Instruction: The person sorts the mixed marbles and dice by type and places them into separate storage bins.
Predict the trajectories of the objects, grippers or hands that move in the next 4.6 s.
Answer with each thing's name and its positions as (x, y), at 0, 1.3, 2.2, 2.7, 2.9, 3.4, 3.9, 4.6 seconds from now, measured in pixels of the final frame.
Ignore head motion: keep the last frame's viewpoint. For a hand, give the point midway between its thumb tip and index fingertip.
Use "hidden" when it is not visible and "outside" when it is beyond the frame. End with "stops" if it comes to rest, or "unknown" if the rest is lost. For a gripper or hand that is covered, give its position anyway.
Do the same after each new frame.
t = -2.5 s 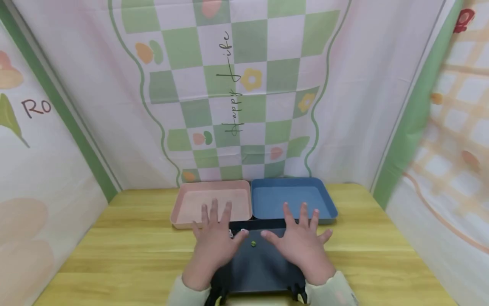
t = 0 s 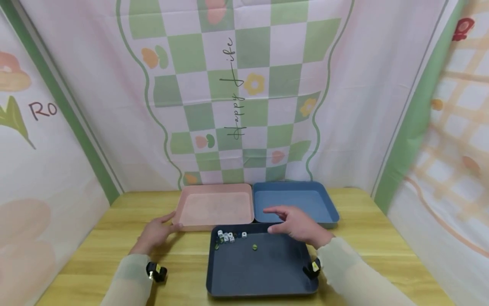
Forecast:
right hand: (274, 219) (264, 247) (265, 249) (266, 250) (265, 249) (264, 247) (263, 244) (263, 241)

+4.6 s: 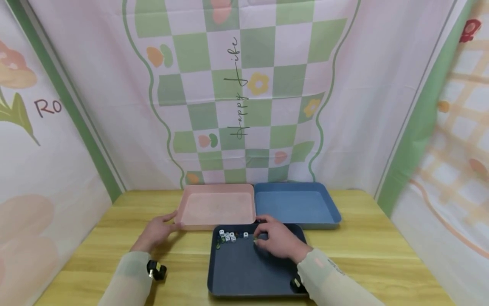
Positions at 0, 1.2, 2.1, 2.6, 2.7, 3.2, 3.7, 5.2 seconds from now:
green marble: (254, 239) (285, 200) (286, 199) (259, 221) stops
right hand: (265, 242) (294, 199) (298, 196) (305, 188) (304, 188) (300, 190) (286, 193) (255, 235)

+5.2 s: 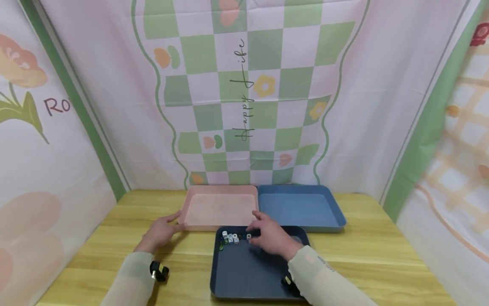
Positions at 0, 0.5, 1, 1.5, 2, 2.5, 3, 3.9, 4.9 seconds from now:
white die: (248, 236) (248, 236) (250, 237) (252, 241) (252, 241) (251, 242) (249, 237) (250, 202) (253, 218)
right hand: (259, 237) (260, 241) (261, 242) (262, 244) (262, 243) (261, 244) (258, 239) (259, 204) (257, 192)

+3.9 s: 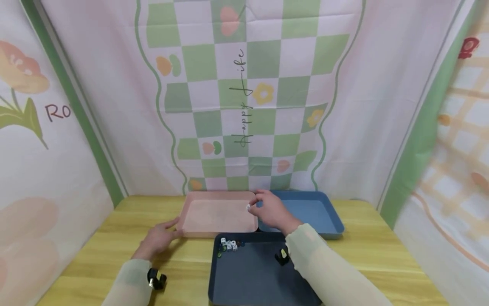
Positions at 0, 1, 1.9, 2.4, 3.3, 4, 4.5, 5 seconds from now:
white die: (249, 207) (252, 224) stops
right hand: (258, 209) (256, 197) (254, 221) (254, 241) (254, 244) (255, 245) stops

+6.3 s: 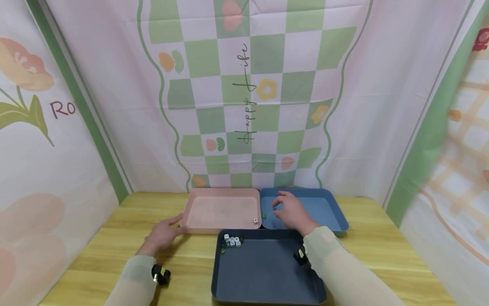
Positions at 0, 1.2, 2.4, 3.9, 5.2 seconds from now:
dark blue marble: (274, 209) (263, 205) stops
dark red marble: (242, 240) (242, 240) (242, 240) (246, 238) (251, 225)
right hand: (284, 209) (284, 205) (255, 240) (261, 240) (261, 227)

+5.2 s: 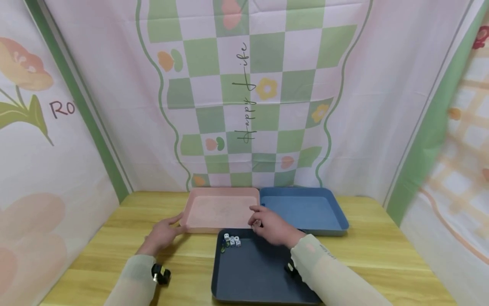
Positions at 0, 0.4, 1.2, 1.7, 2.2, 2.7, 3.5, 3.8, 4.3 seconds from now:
dark red marble: (251, 225) (260, 215) (278, 207) (268, 208) stops
right hand: (261, 227) (269, 217) (286, 207) (291, 206) (287, 207) (261, 224) (251, 240) (250, 241) (250, 244)

